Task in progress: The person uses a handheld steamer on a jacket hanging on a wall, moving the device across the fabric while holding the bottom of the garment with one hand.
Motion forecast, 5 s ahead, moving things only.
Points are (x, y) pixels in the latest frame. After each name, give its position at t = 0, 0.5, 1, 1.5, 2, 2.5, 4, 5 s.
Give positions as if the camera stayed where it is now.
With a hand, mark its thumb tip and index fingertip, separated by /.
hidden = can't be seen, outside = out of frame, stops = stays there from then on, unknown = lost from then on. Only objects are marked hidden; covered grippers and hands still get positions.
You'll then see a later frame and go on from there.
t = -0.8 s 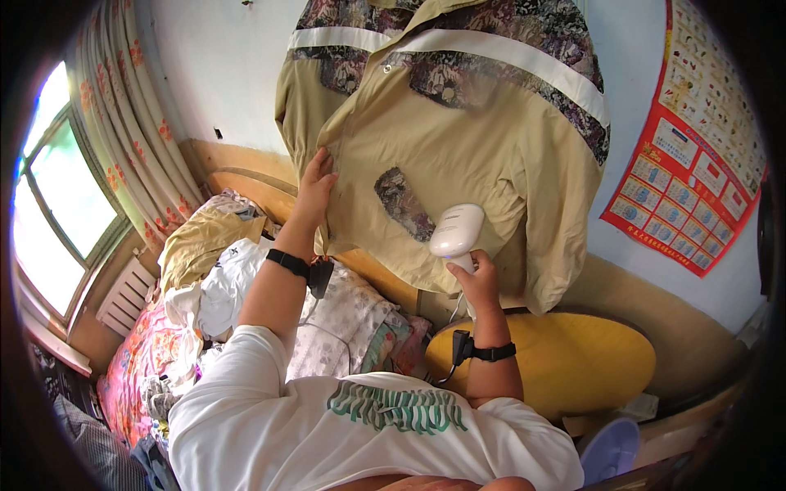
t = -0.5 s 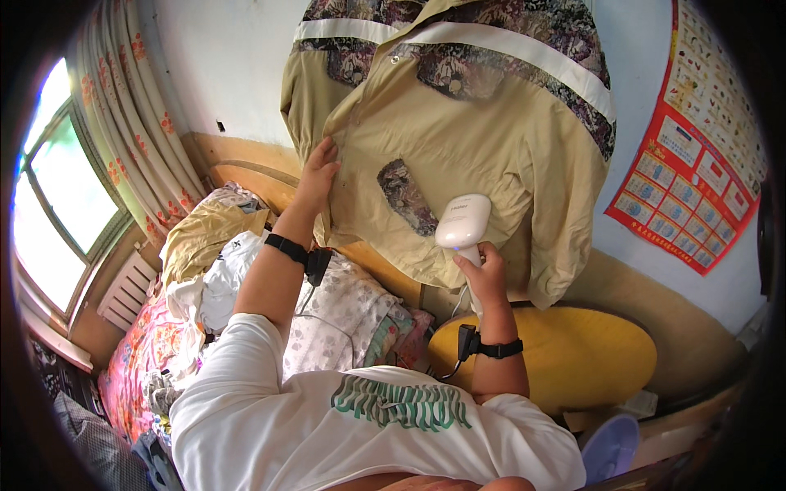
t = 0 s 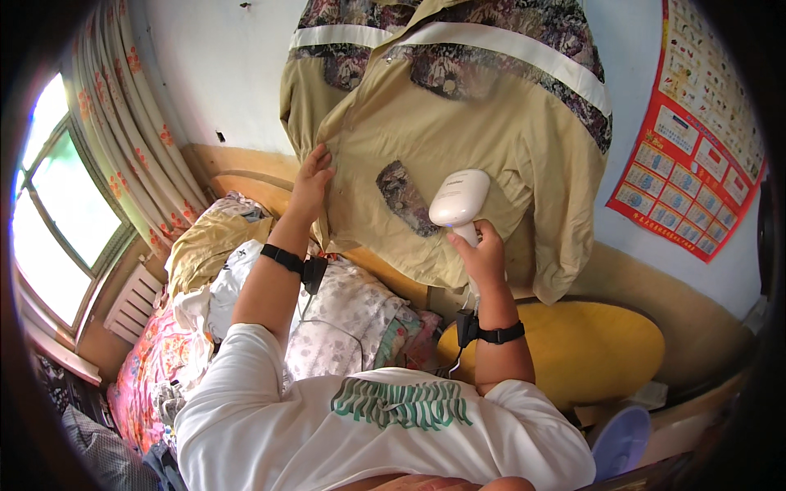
white handheld steamer: (459, 203) (457, 229) (461, 211) (458, 229) (436, 217) (409, 213) (397, 229) (413, 225)
beige jacket with patterned panels: (451, 135) (452, 135) (450, 135) (451, 139) (458, 144) (458, 133) (466, 141) (453, 131)
left hand: (330, 170)/(322, 144) (333, 168)/(327, 141) (340, 174)/(330, 143) (349, 172)/(337, 141) (354, 183)/(345, 152) (357, 199)/(349, 181) (350, 229)/(351, 228) (367, 174)/(370, 154)
right hand: (452, 236)/(468, 230) (451, 258)/(466, 254) (458, 241)/(473, 235) (452, 259)/(466, 254) (434, 251)/(446, 239) (411, 244)/(423, 232) (405, 258)/(411, 245) (419, 254)/(429, 243)

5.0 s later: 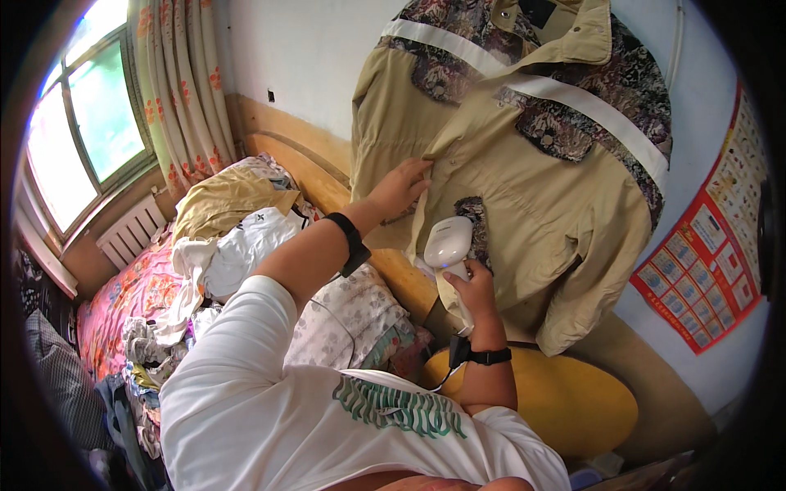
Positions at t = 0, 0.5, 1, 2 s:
white handheld steamer: (448, 245) (446, 250) (432, 242) (421, 248)
left hand: (421, 183)/(431, 164) (406, 171)/(413, 150) (395, 177)/(395, 164) (394, 173)/(390, 182)
right hand: (446, 275)/(458, 267) (443, 278)/(454, 270) (430, 269)/(443, 263) (423, 273)/(435, 265)

